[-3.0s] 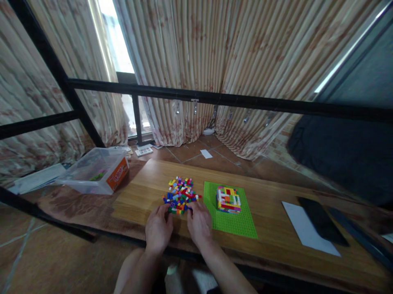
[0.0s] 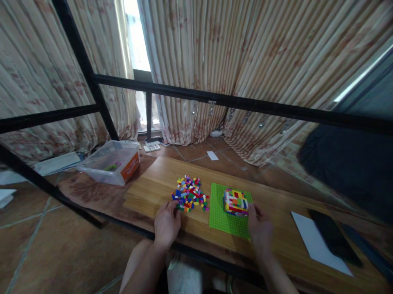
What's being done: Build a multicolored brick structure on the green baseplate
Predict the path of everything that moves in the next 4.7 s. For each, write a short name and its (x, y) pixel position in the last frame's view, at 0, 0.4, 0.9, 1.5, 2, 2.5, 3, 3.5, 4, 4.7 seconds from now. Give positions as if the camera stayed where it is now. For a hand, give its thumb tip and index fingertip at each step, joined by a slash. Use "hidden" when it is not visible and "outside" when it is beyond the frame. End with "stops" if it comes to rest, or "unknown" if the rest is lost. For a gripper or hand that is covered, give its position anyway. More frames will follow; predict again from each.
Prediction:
light blue brick: hidden hidden (190, 192) (192, 214) (191, 209) (191, 210) (192, 212) (187, 207) (193, 210) (247, 210)
left hand: (176, 210)/(179, 203) (176, 212)/(180, 204) (178, 206)/(178, 200) (195, 214)/(192, 214) (196, 211)/(194, 208) (196, 211)/(194, 216) (197, 212)/(196, 219) (190, 207)/(189, 210) (194, 209)/(194, 218) (201, 216)/(202, 222)
right hand: (249, 204)/(247, 206) (191, 199)/(182, 194) (189, 196)/(184, 195) (194, 219)/(189, 206) (194, 212)/(193, 208) (195, 211)/(193, 211) (195, 206)/(194, 213) (197, 201)/(197, 201) (194, 216)/(189, 207) (246, 208)/(248, 212)

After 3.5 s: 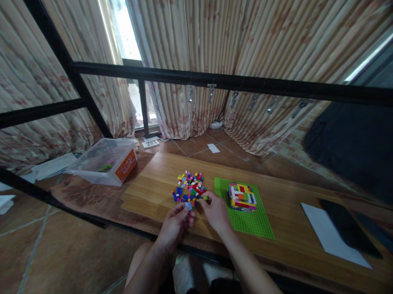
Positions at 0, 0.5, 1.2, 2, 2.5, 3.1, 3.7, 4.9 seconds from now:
light blue brick: (189, 206) (196, 210) (254, 205) (252, 205) (252, 205) (252, 205) (252, 205) hidden
left hand: (192, 206)/(192, 210) (197, 209)/(198, 218) (205, 216)/(206, 221) (206, 218)/(205, 221) (207, 220)/(204, 222) (206, 221)/(203, 219) (206, 222)/(203, 221) (257, 221)/(252, 224)
right hand: (200, 199)/(199, 199) (198, 216)/(191, 207) (254, 203)/(256, 207) (261, 199)/(254, 203) (254, 197)/(251, 202) (252, 196)/(249, 202) (210, 209)/(204, 208) (254, 217)/(245, 213)

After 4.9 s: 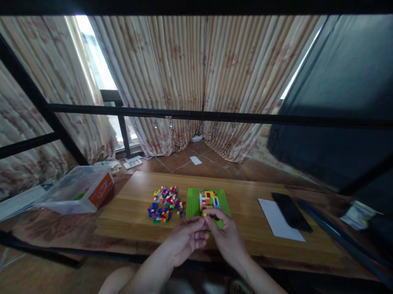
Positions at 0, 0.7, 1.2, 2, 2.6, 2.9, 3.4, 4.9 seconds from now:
small yellow brick: (204, 215) (209, 193) (204, 197) (204, 199) (204, 199) (204, 199) hidden hidden
left hand: (205, 219)/(205, 222) (200, 191)/(199, 199) (204, 194)/(200, 203) (196, 192)/(194, 201) (197, 195)/(196, 203) (197, 195)/(196, 203) (198, 197)/(197, 204) (202, 199)/(201, 206)
right hand: (206, 216)/(201, 215) (210, 193)/(207, 195) (206, 196)/(203, 199) (204, 199)/(204, 202) (205, 199)/(202, 201) (205, 201)/(202, 202) stops

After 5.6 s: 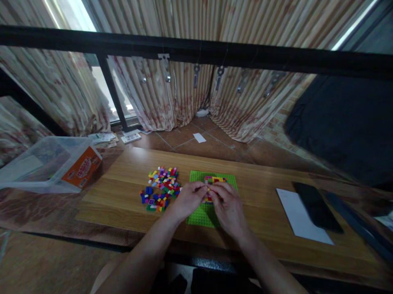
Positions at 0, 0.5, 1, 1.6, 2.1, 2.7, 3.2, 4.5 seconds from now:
left hand: (210, 188)/(210, 197) (210, 189)/(210, 198) (210, 187)/(207, 198) (204, 189)/(207, 196) (204, 189)/(210, 190) (207, 192)/(212, 195) (206, 194)/(211, 197) (204, 194)/(210, 187)

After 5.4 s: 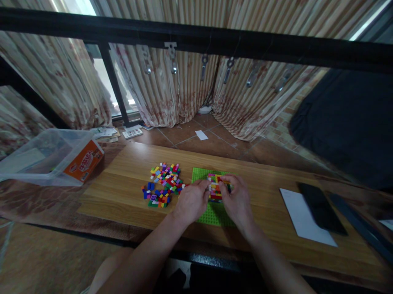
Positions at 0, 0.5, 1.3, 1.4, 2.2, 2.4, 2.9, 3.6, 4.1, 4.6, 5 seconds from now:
small pink brick: hidden hidden hidden hidden hidden hidden hidden hidden hidden (204, 188) (213, 186)
left hand: (207, 192)/(212, 186) (207, 192)/(212, 184) (208, 191)/(212, 186) (208, 191)/(212, 186) (209, 190)/(211, 185) (200, 183)/(203, 180) (174, 190)/(181, 191) (179, 198)/(186, 200) (186, 199)/(189, 204) (202, 189)/(207, 193) (211, 191)/(217, 185)
right hand: (222, 183)/(219, 180) (219, 184)/(221, 176) (219, 183)/(219, 177) (219, 183)/(219, 177) (218, 182)/(218, 176) (225, 178)/(223, 174) (232, 180)/(228, 178) (228, 181)/(225, 180) (229, 181)/(225, 179) (224, 184)/(219, 183) (216, 189)/(211, 188)

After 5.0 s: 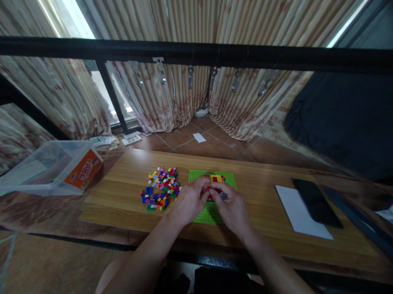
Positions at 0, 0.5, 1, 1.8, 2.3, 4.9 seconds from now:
small pink brick: (208, 187) (210, 188) (216, 186) (209, 188) hidden hidden
left hand: (207, 192)/(212, 185) (208, 190)/(212, 184) (199, 189)/(203, 182) (205, 193)/(211, 193) (204, 193)/(211, 193) (195, 187)/(199, 189)
right hand: (211, 190)/(206, 189) (211, 191)/(207, 188) (216, 186)/(213, 187) (213, 187)/(209, 187) (214, 184)/(215, 179) unknown

